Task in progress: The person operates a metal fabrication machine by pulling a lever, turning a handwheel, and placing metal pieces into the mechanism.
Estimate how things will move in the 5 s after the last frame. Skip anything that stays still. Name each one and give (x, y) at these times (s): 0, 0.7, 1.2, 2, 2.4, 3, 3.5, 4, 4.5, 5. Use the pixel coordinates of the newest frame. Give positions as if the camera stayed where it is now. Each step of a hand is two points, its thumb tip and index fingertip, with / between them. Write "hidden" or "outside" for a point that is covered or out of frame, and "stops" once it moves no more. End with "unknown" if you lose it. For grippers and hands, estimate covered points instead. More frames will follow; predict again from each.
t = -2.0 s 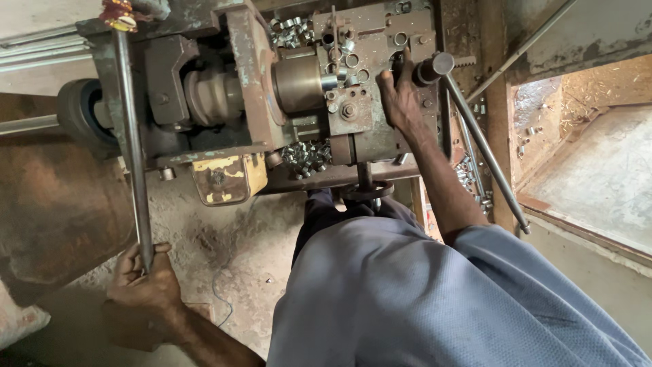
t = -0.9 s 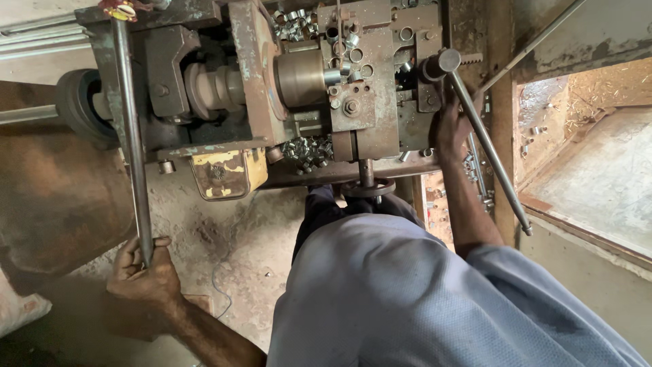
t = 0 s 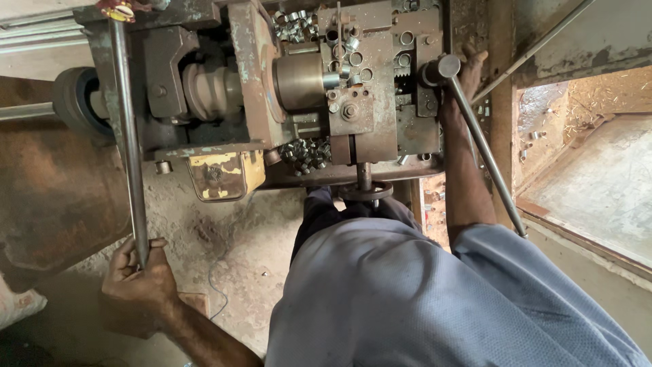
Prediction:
long steel lever with red and yellow rag: (129, 141) (129, 142) (130, 139) (131, 160) (130, 171) (134, 168) (134, 175) (133, 150) (143, 149) (145, 151)
small metal ring: (406, 39) (406, 39) (401, 55) hidden hidden hidden hidden hidden hidden hidden
small metal rings: (361, 67) (361, 67) (361, 67) (361, 67) (361, 67) (348, 49) (350, 52) (355, 47) (355, 53) (358, 57)
left hand: (147, 243)/(144, 237) (151, 248)/(147, 237) (152, 245)/(144, 234) (148, 250)/(141, 246) (151, 259)/(138, 252) (155, 255)/(146, 250) (156, 257)/(144, 254) (149, 245)/(142, 240) (162, 245)/(145, 235) (167, 242)/(151, 238)
right hand: (482, 63)/(465, 47) (402, 91)/(405, 70) (402, 72)/(417, 48) (385, 69)/(400, 53) (368, 40)/(368, 30) (358, 49)/(348, 32) (354, 46)/(347, 39) (358, 50)/(341, 39) (351, 56)/(338, 49) (353, 64)/(343, 55)

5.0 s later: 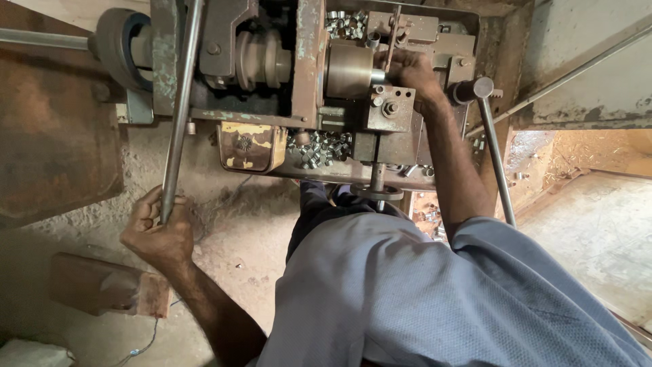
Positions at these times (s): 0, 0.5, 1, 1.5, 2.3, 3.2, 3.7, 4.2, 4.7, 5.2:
long steel lever with red and yellow rag: (182, 100) (181, 100) (177, 100) (180, 90) (165, 125) (202, 122) (193, 124) (186, 108) (205, 99) (214, 94)
steel feed lever with round hub: (496, 163) (496, 163) (496, 163) (504, 185) (464, 151) hidden hidden (503, 149) (500, 177) (499, 166)
small metal rings: (397, 63) (392, 52) (427, 58) hidden hidden hidden hidden hidden hidden hidden
left hand: (181, 198)/(166, 189) (175, 205)/(166, 189) (171, 201)/(161, 190) (177, 208)/(158, 201) (172, 215)/(160, 204) (230, 210)/(222, 194) (235, 221)/(222, 192) (218, 205)/(202, 173) (203, 193)/(192, 167) (204, 198)/(191, 178)
right hand: (391, 69)/(383, 59) (390, 58)/(380, 29) (426, 56)/(424, 46) (472, 73)/(485, 62) (441, 59)/(452, 51) (426, 54)/(455, 30) (405, 45)/outside (442, 81)/(477, 24) (452, 111)/(478, 73) (469, 83)/(489, 63)

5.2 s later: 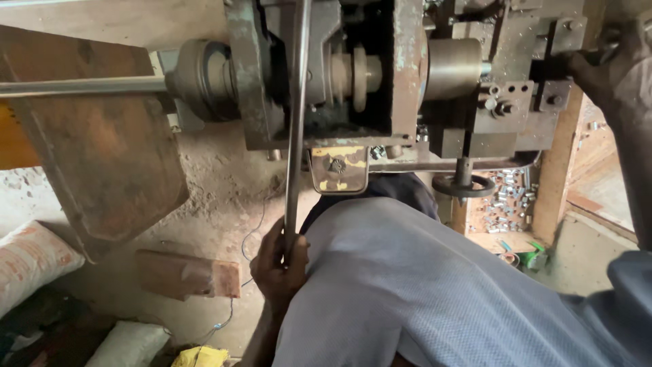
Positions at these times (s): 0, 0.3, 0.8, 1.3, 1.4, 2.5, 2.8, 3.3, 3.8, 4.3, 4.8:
long steel lever with red and yellow rag: (297, 120) (299, 128) (340, 126) (339, 121) (338, 124) (306, 126) (308, 127) (337, 157) (304, 149) (295, 138) (304, 129)
steel feed lever with round hub: (617, 164) (613, 156) (629, 136) (626, 134) (626, 135) (606, 115) (600, 139) (620, 177) (613, 173) (600, 165) (608, 167)
left hand: (301, 239)/(284, 217) (302, 239)/(283, 224) (337, 245)/(315, 232) (338, 245)/(320, 232) (336, 247)/(321, 233) (303, 243)/(293, 226) (303, 241)/(293, 227) (324, 256)/(309, 231) (323, 120)/(310, 82) (332, 39)/outside (325, 51)/(330, 6)
right hand: (575, 62)/(606, 37) (557, 60)/(589, 40) (575, 55)/(593, 49) (584, 49)/(598, 48) (588, 50)/(599, 49) (575, 70)/(591, 66) (567, 65)/(585, 66) (576, 78)/(612, 69) (577, 88)/(638, 55) (549, 113)/(623, 56) (569, 97)/(607, 54)

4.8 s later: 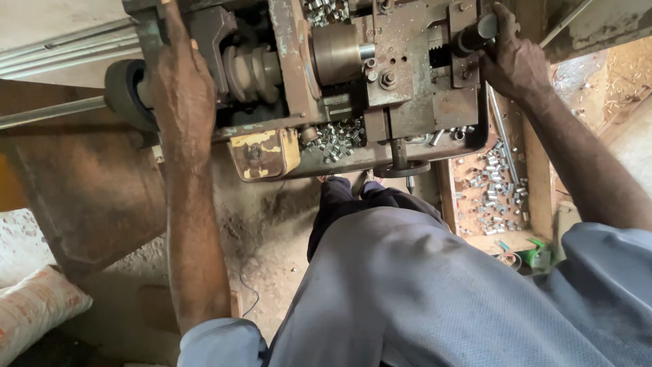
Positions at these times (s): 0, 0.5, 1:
long steel lever with red and yellow rag: (185, 117) (180, 105) (179, 103)
steel feed lever with round hub: (540, 117) (531, 124) (528, 125)
right hand: (483, 55)/(501, 4) (478, 58)/(496, 16) (484, 55)/(497, 21)

